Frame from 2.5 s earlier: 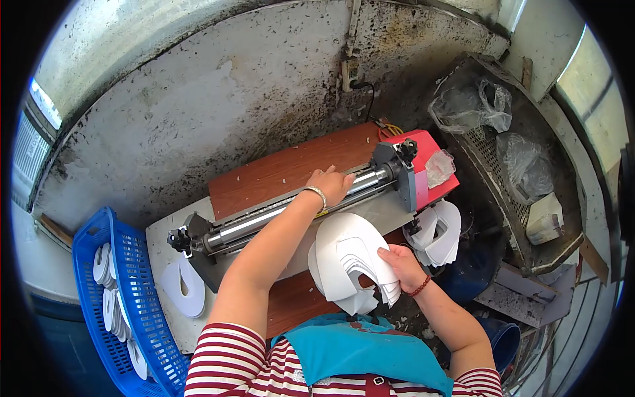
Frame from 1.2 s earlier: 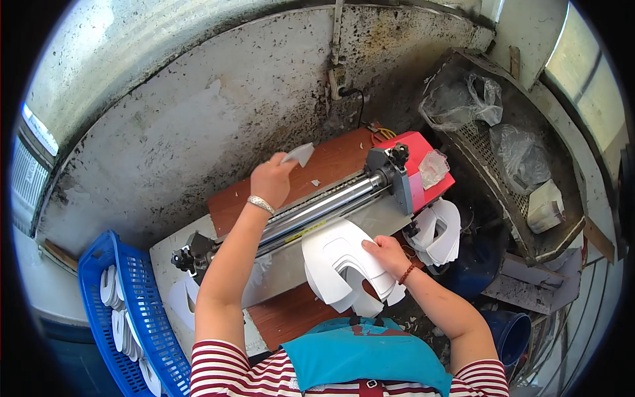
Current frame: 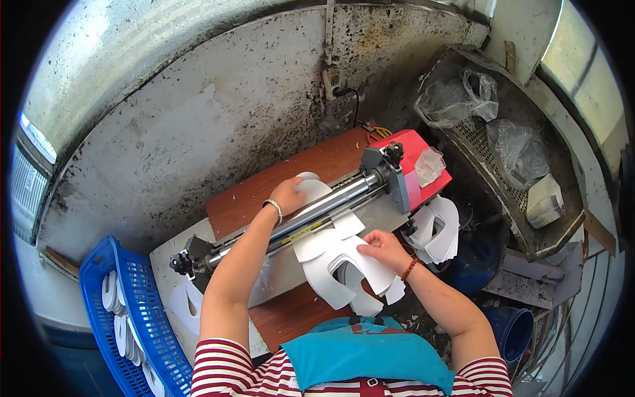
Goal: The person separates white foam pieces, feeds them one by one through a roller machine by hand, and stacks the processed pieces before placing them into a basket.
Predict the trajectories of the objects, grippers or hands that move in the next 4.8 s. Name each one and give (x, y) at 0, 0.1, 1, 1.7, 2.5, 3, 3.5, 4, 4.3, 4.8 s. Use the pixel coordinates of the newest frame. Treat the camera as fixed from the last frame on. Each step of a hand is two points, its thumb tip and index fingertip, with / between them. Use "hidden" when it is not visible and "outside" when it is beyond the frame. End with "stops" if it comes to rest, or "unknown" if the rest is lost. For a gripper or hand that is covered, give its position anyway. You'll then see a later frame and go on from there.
bunch of white foam pieces: (343, 263) (345, 261) (342, 253) (346, 254) (356, 259) (354, 257) (336, 240) hidden hidden hidden
bunch of white foam pieces: (313, 187) (305, 177) (302, 166) (313, 184) (304, 174) (310, 185) (310, 182) (233, 164) (136, 213) (187, 304)
bunch of white foam pieces: hidden hidden (372, 298) (372, 298) (372, 298) (372, 298) (372, 298) (363, 278) (361, 281) (356, 287)
left hand: (302, 191)/(304, 183) (287, 180)/(290, 167) (294, 184)/(302, 176) (304, 192)/(307, 187) (292, 175)/(291, 167) (294, 189)/(300, 180) (301, 197)/(306, 190) (210, 166)/(201, 140) (128, 231)/(112, 212) (204, 334)/(199, 323)
right hand: (360, 244)/(364, 246) (364, 250)/(368, 248) (360, 234)/(366, 242) (360, 234)/(364, 239) (369, 243)/(371, 245) (363, 230)/(366, 236) (352, 223)/(354, 228) (380, 279)/(390, 261) (380, 281)/(386, 265) (383, 293)/(386, 282)

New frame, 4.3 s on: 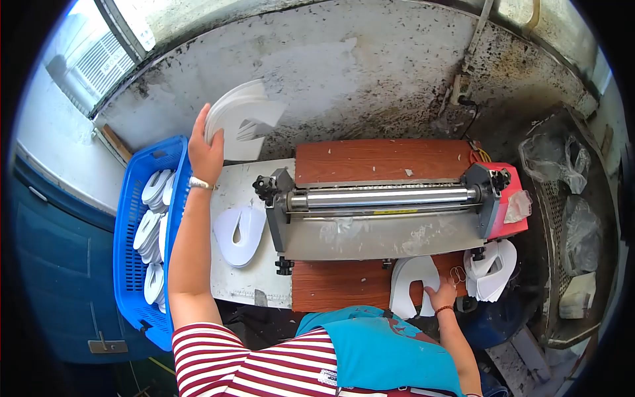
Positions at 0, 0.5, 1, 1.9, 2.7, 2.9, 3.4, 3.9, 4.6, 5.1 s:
bunch of white foam pieces: (241, 119) (238, 230) hidden hidden hidden hidden hidden hidden hidden hidden
bunch of white foam pieces: (414, 283) (412, 285) (424, 271) (423, 265) (420, 263) (418, 253) (422, 256) (418, 259) (425, 258) (424, 262)
bunch of white foam pieces: hidden hidden hidden (421, 178) (415, 157) (405, 136) (410, 136) (419, 157) (417, 149) (418, 157)
left hand: (222, 133)/(213, 108) (239, 264)/(239, 252) (377, 205)/(383, 189) (417, 177)/(414, 178) (400, 144)/(406, 134) (394, 154)/(404, 147) (390, 135)/(404, 115) (402, 150)/(414, 121) (396, 138)/(410, 121) (404, 147)/(412, 133)
right hand: (427, 291)/(439, 278) (428, 303)/(436, 294) (444, 274)/(441, 265) (444, 241)/(433, 245) (442, 253)/(438, 255) (439, 238)/(435, 248) (440, 246)/(437, 253) (437, 247)/(436, 252) (439, 249)/(434, 253) (439, 253)/(436, 254)

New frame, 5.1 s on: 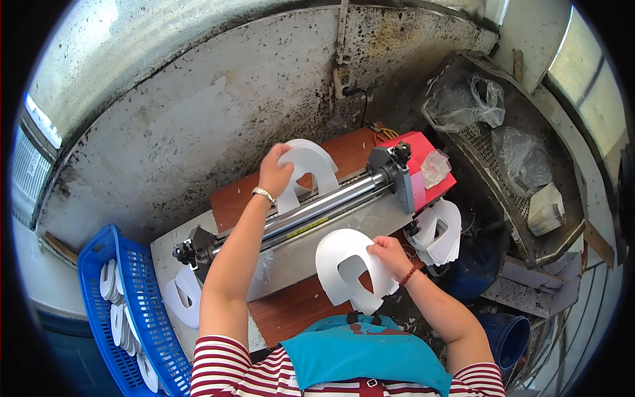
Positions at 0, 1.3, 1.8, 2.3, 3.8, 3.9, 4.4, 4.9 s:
bunch of white foam pieces: (308, 169) (148, 244) (178, 295) hidden hidden hidden hidden hidden
bunch of white foam pieces: hidden (363, 278) (355, 284) (354, 261) (340, 251) (338, 252) (339, 253) (344, 255)
bunch of white foam pieces: hidden hidden hidden hidden (299, 159) (312, 188) (292, 156) (295, 159)
left hand: (290, 166)/(293, 149) (148, 271)/(141, 258) (189, 319)/(185, 314) (302, 225)/(294, 207) (291, 180)/(301, 170) (298, 196)/(305, 188) (288, 182)/(301, 173) (280, 165)/(285, 143)
right hand: (367, 246)/(365, 248) (375, 279)/(385, 259) (374, 289)/(376, 278) (377, 261)/(372, 256) (357, 234)/(359, 241) (356, 233)/(356, 238) (357, 229)/(359, 236) (358, 238)/(363, 237)

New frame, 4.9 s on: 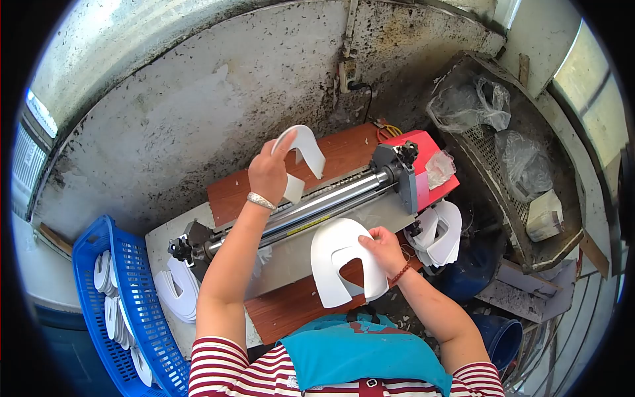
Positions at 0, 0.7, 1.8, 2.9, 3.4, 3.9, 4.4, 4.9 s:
bunch of white foam pieces: (299, 154) (294, 145) (137, 185) hidden hidden hidden hidden hidden
pile of white foam pieces: (178, 291) (178, 291) (178, 291) (166, 296) (168, 300) (158, 307) (93, 357) (145, 375)
left hand: (283, 159)/(289, 136) (284, 164)/(298, 147) (115, 196)/(102, 177) (188, 306)/(177, 293) (185, 314)/(176, 298) (165, 316)/(162, 297) (97, 367)/(99, 354) (144, 381)/(150, 376)
right hand: (360, 238)/(365, 236) (356, 232)/(361, 223) (343, 289)/(343, 285) (199, 299)/(202, 300) (191, 295)/(195, 300) (171, 306)/(174, 302) (117, 375)/(104, 363) (150, 396)/(145, 388)

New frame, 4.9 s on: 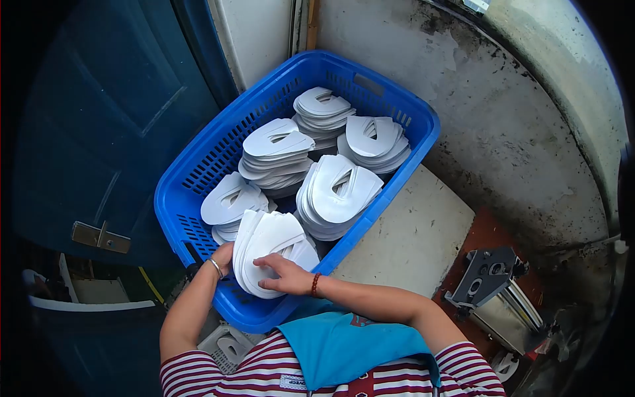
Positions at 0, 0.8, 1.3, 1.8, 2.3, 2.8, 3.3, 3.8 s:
thick stack of white foam pieces: (506, 366) (506, 366) (506, 366) (493, 368) (504, 379) (503, 376) (470, 360) (467, 358)
left hand: (237, 237)/(251, 239) (248, 224)/(238, 211) (410, 282)/(414, 266) (471, 350)/(477, 347) (484, 369)/(487, 367) (488, 390)/(489, 379) (470, 356)/(466, 355) (473, 362)/(471, 350)
right hand: (262, 286)/(255, 264) (364, 299)/(361, 290) (477, 362)/(479, 359) (498, 371)/(497, 372) (505, 387)/(505, 392) (489, 387)/(498, 390) (481, 375)/(485, 374) (472, 368)/(474, 360)

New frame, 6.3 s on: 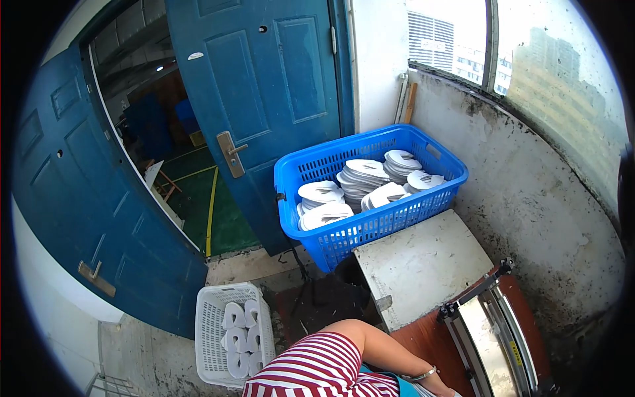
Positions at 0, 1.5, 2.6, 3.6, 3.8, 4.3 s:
left hand: (455, 385)/(449, 395) (459, 388)/outside outside outside outside outside/(456, 396)
right hand: (461, 389)/outside outside outside outside outside outside

